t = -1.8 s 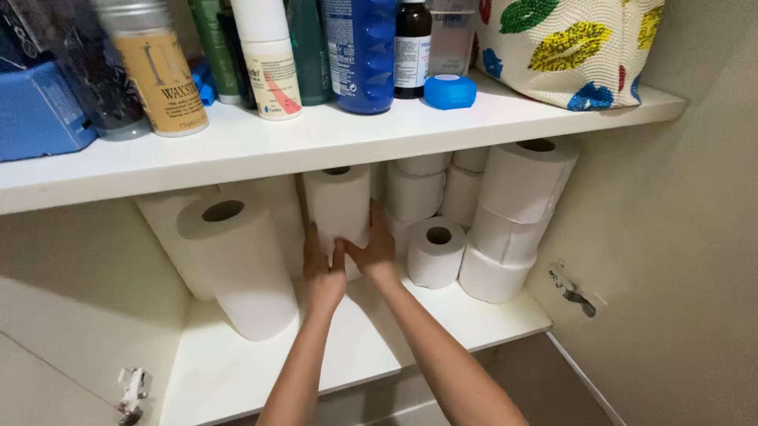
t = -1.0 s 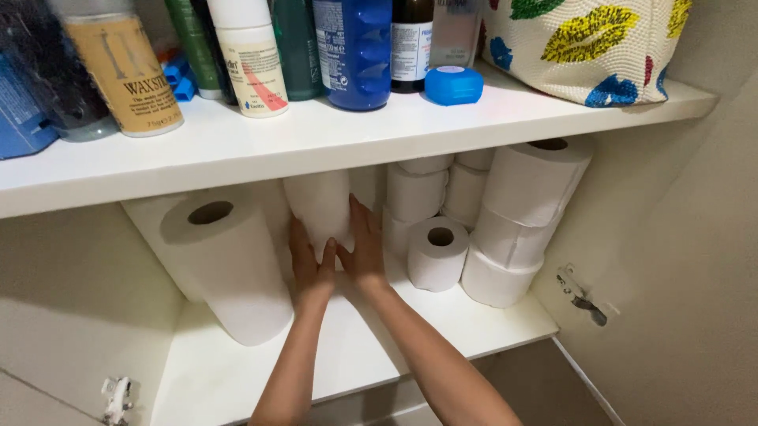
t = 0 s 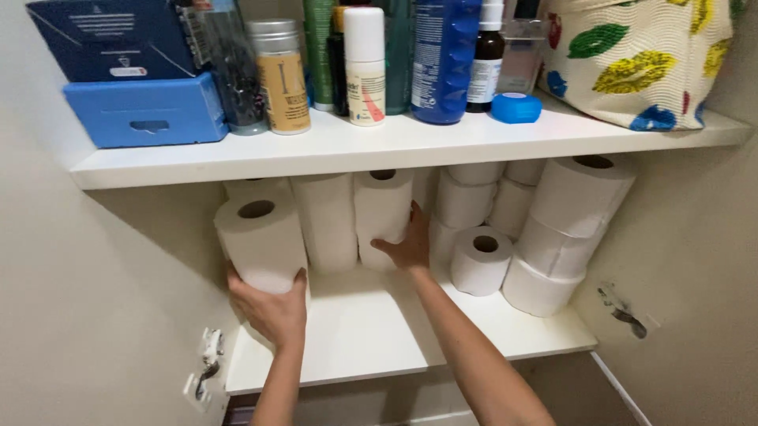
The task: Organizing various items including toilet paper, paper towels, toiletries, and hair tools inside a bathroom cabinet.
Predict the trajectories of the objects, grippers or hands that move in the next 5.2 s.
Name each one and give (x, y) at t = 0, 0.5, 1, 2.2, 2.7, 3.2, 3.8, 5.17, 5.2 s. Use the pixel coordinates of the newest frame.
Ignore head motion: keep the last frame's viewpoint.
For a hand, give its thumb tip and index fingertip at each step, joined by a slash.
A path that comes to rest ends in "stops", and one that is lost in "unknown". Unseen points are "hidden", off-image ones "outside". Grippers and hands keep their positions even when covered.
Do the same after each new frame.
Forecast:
white paper towel roll: (383, 217) (383, 237) (311, 246) (322, 248) stops
white paper towel roll: (264, 248) (254, 258) (247, 257) stops
white toilet paper roll: (481, 260) (481, 260) (481, 260) (425, 261) (409, 244) (408, 245) (408, 243) (408, 256) (408, 256)
white toilet paper roll: (582, 194) (582, 194) (582, 194) (582, 194) (582, 194) (582, 194) (572, 185) (413, 222) (413, 222)
left hand: (305, 272)/(231, 269) (298, 283)/(220, 280) (320, 290)/(286, 273) (386, 324)/(372, 303) (405, 289)/(402, 256) (407, 288)/(400, 248) stops
right hand: (363, 246)/(404, 206) (354, 278)/(392, 236) (310, 288)/(344, 233) (416, 282)/(423, 250) (406, 263)/(405, 235) (529, 253)/(547, 229) (560, 198)/(589, 161) (456, 240)/(463, 207) (467, 242)/(474, 209)

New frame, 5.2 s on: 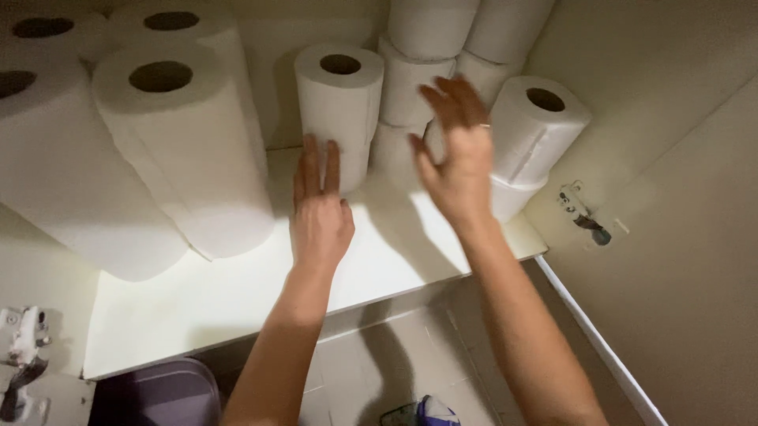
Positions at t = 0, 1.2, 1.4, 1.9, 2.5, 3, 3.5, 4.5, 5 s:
white toilet paper roll: (533, 128) (366, 41) (352, 29) (333, 20) (329, 23) (344, 34) (344, 34) (344, 34) hidden
white toilet paper roll: (510, 195) (510, 195) (510, 195) (510, 195) (510, 195) (484, 167) (477, 176) (410, 170) (412, 168)
left hand: (334, 202)/(329, 142) (348, 201)/(344, 151) (347, 199)/(342, 150) (346, 202)/(341, 153) (340, 203)/(340, 154) (336, 207)/(341, 157) (338, 209)/(348, 166) (335, 211)/(344, 164) (345, 212)/(344, 168)
right hand: (413, 136)/(425, 87) (353, 73)/(377, 7) (340, 49)/outside (310, 46)/outside (311, 51)/outside (462, 175)/(497, 139) (451, 199)/(481, 175) (389, 192)/(421, 157) (392, 197)/(426, 156)

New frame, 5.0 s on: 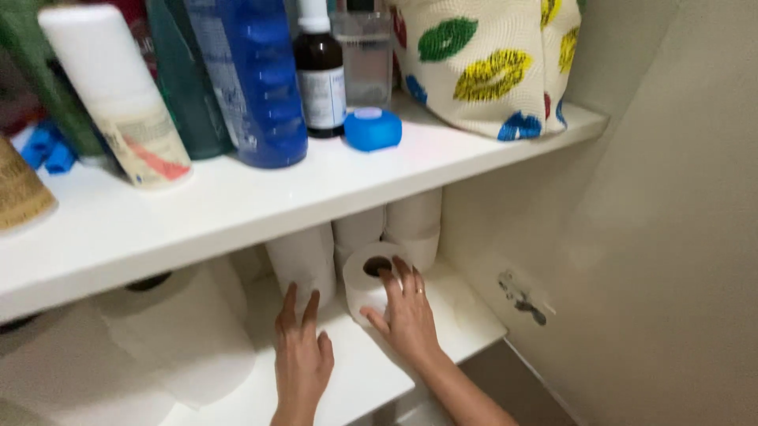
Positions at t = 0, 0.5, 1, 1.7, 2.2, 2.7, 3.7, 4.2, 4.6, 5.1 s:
left hand: (320, 334)/(311, 293) (344, 339)/(344, 320) unknown
right hand: (362, 310)/(384, 266) (384, 318)/(392, 275) (402, 238)/(403, 226) (421, 331)/(412, 288) (730, 176)/outside unknown

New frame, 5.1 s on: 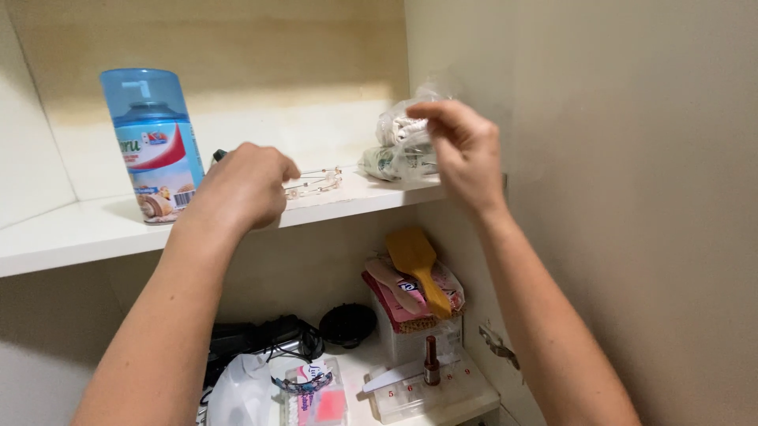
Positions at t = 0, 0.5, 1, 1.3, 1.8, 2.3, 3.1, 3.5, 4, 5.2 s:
clear plastic bag of small items: (409, 140) (416, 140) (407, 134) (409, 136) (405, 133) (394, 135) (412, 149) (474, 237) (474, 237) hidden
white translucent plastic bag: (240, 393) (240, 393) (240, 393) (240, 393) (240, 393) (240, 393) (240, 393) (240, 393) (240, 393) (259, 397)
left hand: (262, 196)/(295, 181) (389, 141)/(376, 131) (399, 135)/(385, 113) (419, 136)/(383, 124) (423, 149)/(389, 124) (396, 140)/(383, 130) (413, 141)/(389, 124) (431, 212)/(420, 173) outside/(408, 418) outside
right hand: (432, 127)/(408, 113) (432, 115)/(444, 84) (416, 113)/(418, 108) (423, 119)/(425, 110) (421, 119)/(432, 117) (403, 122)/(412, 116) (428, 129)/(436, 117) (456, 212)/(453, 192) (458, 404)/(454, 380) outside

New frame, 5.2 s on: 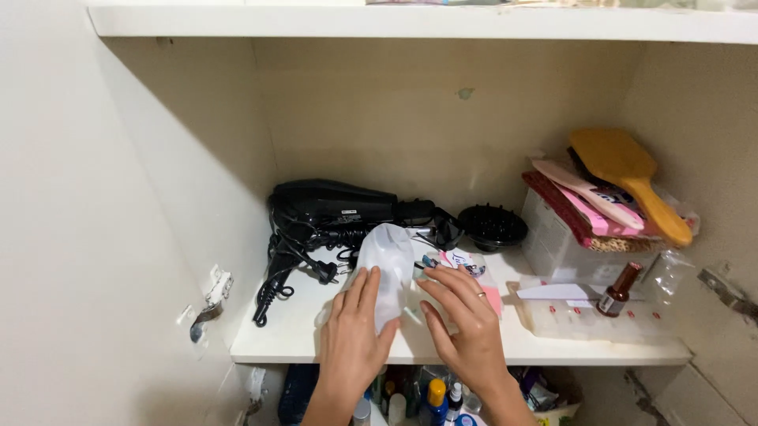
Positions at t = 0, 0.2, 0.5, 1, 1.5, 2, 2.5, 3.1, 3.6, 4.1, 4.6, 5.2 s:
white translucent plastic bag: (386, 266) (392, 260) (402, 251) (339, 234) (346, 246) (323, 247) (321, 247) (315, 252) (331, 260) (370, 272) (353, 283) (353, 283)
thin black string: hidden hidden hidden (406, 258) (377, 253) (372, 260) (370, 265) (367, 272) (386, 309) (456, 292) (413, 249) (420, 255)
left hand: (394, 322)/(372, 266) (401, 314)/(371, 252) (403, 301)/(376, 247) (353, 270)/(304, 237) (356, 278)/(316, 244) (343, 275)/(300, 247) (337, 277)/(296, 248) (331, 283)/(289, 252) (346, 290)/(303, 259) (381, 303)/(346, 268) (421, 295)/(383, 252) (401, 260)/(410, 258)
right hand: (425, 306)/(423, 281) (424, 297)/(419, 272) (430, 301)/(426, 277) (442, 305)/(438, 283) (383, 281)/(371, 264) (381, 276)/(370, 268) (347, 264)/(368, 254) (367, 259)/(367, 256) (385, 293)/(386, 290) (438, 246)/(423, 243) (409, 243)/(394, 221) (424, 226)/(413, 218)

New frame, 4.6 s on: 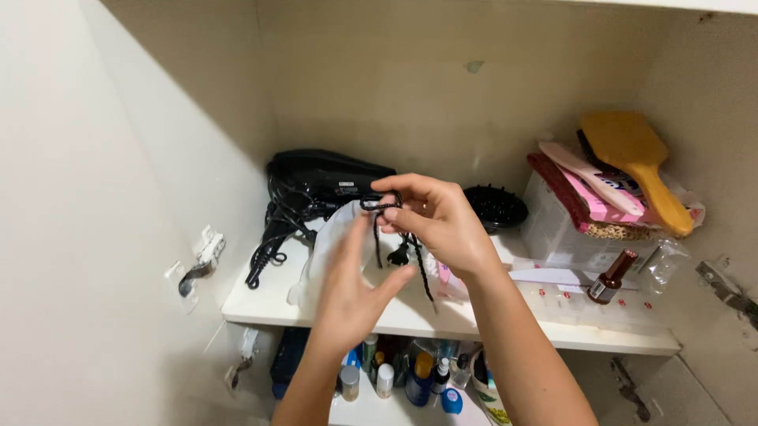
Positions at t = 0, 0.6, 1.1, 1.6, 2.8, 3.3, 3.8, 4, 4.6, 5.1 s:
white translucent plastic bag: (329, 251) (329, 251) (329, 251) (329, 251) (329, 251) (329, 251) (329, 251) (329, 251) (329, 251) (312, 253)
thin black string: (393, 219) (401, 225) (424, 172) (378, 237) (381, 275) (377, 283) (372, 280) (371, 280) (359, 289) (359, 289)
left hand: (399, 265)/(366, 221) (382, 229)/(392, 230) (382, 232)/(392, 241) (388, 227)/(383, 240) (381, 272)/(371, 255) (381, 298)/(369, 279) (376, 294)/(369, 287) (371, 294)/(369, 282) (321, 300)/(322, 283) (312, 279)/(309, 258)
right hand: (391, 213)/(378, 191) (406, 198)/(396, 189) (439, 175)/(418, 179) (398, 227)/(384, 244) (379, 258)/(378, 255) (385, 282)/(385, 267) (384, 271)/(381, 267) (381, 271)/(381, 267) (369, 264)/(360, 257) (331, 240)/(326, 231)

